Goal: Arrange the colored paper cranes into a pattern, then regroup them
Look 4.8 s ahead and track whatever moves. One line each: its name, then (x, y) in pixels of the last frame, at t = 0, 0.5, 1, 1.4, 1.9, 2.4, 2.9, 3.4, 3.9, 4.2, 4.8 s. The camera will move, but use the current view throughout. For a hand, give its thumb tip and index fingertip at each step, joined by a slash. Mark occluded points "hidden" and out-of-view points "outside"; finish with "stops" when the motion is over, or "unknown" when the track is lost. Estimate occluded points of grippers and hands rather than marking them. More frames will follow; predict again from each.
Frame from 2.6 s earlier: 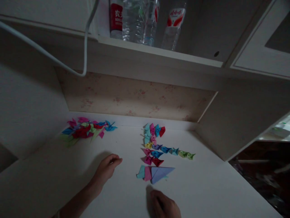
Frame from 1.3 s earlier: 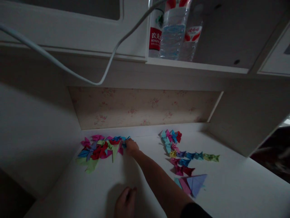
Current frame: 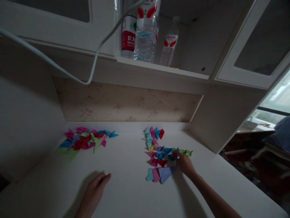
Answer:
light green paper plane: (97, 142) (97, 142) (97, 142) (97, 142) (97, 143) (101, 139) (137, 170) (159, 179) (160, 192) (170, 176) (170, 172)
right hand: (174, 156)/(171, 155) (171, 155)/(168, 154) (175, 158)/(174, 157) (152, 185)/(155, 200) (144, 191)/(148, 205) (143, 191)/(146, 204) (150, 191)/(145, 195) (168, 194)/(161, 190) (174, 189)/(172, 188) (185, 175)/(182, 173) (179, 167)/(180, 166)

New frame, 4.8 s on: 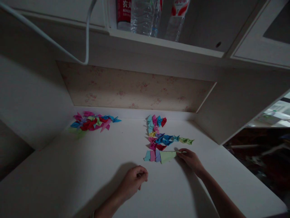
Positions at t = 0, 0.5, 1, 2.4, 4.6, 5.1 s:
left hand: (147, 174)/(147, 177) (147, 174)/(148, 178) (159, 168)/(160, 160) (129, 152)/(130, 155) unknown
right hand: (177, 153)/(178, 152) (178, 153)/(178, 155) (179, 153)/(179, 156) (183, 168)/(181, 169) unknown

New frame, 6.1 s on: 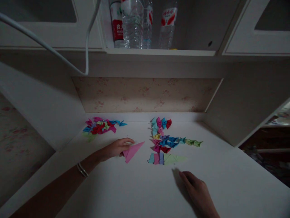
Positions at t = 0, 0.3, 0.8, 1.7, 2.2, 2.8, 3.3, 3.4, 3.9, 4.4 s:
pink paper plane: (132, 151) (164, 155) (181, 158) (179, 158) stops
left hand: (132, 147)/(135, 145) (162, 153)/(166, 154) (180, 155)/(181, 155) (178, 155)/(179, 156) (176, 155)/(177, 155) (174, 154)/(175, 154) (173, 150)/(174, 152) (154, 157)/(153, 160) (118, 163)/(111, 167) (118, 162)/(114, 167)
right hand: (181, 174)/(179, 177) (181, 173)/(179, 179) (181, 172)/(179, 178) (180, 172)/(179, 177) (181, 172)/(179, 177) (181, 172)/(179, 177) (180, 173)/(178, 179) (179, 174)/(178, 179) (135, 151)/(136, 156) (115, 122)/(117, 121)

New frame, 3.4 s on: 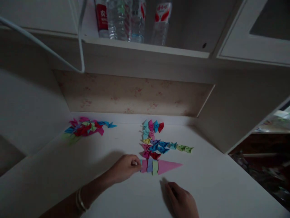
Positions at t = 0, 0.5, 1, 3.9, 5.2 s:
blue paper crane: (111, 125) (111, 125) (110, 126) (163, 151) (163, 151)
left hand: (139, 167)/(138, 171) (97, 173)/(88, 179) (98, 172)/(92, 177) (100, 168)/(89, 177) unknown
right hand: (166, 186)/(165, 191) (119, 159)/(119, 165) (101, 124)/(104, 123) (164, 143)/(164, 142) (134, 180)/(137, 191)

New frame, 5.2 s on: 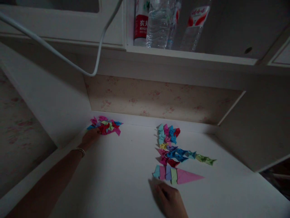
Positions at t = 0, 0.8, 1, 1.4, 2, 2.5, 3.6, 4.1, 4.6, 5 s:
red paper crane: hidden (149, 143) (172, 157) (197, 164) (195, 164) (196, 162) (191, 161) stops
red paper crane: (114, 125) (114, 125) (114, 125) (114, 125) (114, 125) (114, 125) (114, 125) (114, 125) (116, 125) (121, 125)
right hand: (156, 185)/(158, 197) (155, 187)/(157, 201) (156, 188)/(157, 200) (158, 191)/(158, 199) (159, 195)/(157, 199) unknown

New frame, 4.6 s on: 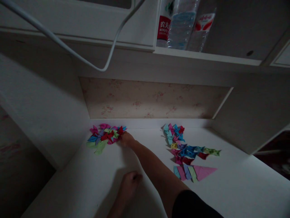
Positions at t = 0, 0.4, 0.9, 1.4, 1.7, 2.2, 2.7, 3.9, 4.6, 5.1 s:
red paper crane: (121, 131) (127, 132) (158, 150) (217, 158) (216, 158) (213, 156) stops
pink paper crane: (122, 137) (122, 137) (122, 137) (122, 137) (122, 137) (122, 137) (122, 137) (122, 137) (121, 135) (127, 130)
left hand: (140, 175)/(137, 182) (141, 175)/(136, 182) (144, 173)/(138, 181) (144, 171)/(138, 178) (146, 171)/(138, 179) (145, 172)/(136, 180) (145, 171)/(137, 180) (137, 158)/(134, 166) (126, 142)/(126, 143) (124, 127)/(125, 126)
right hand: (115, 140)/(116, 136) (130, 137)/(128, 136) (168, 154)/(165, 155) (231, 163)/(225, 161) (228, 159)/(225, 160) (222, 156)/(219, 157) (225, 158)/(223, 161) (220, 178)/(218, 185) (194, 187)/(197, 201) (195, 188)/(197, 200)

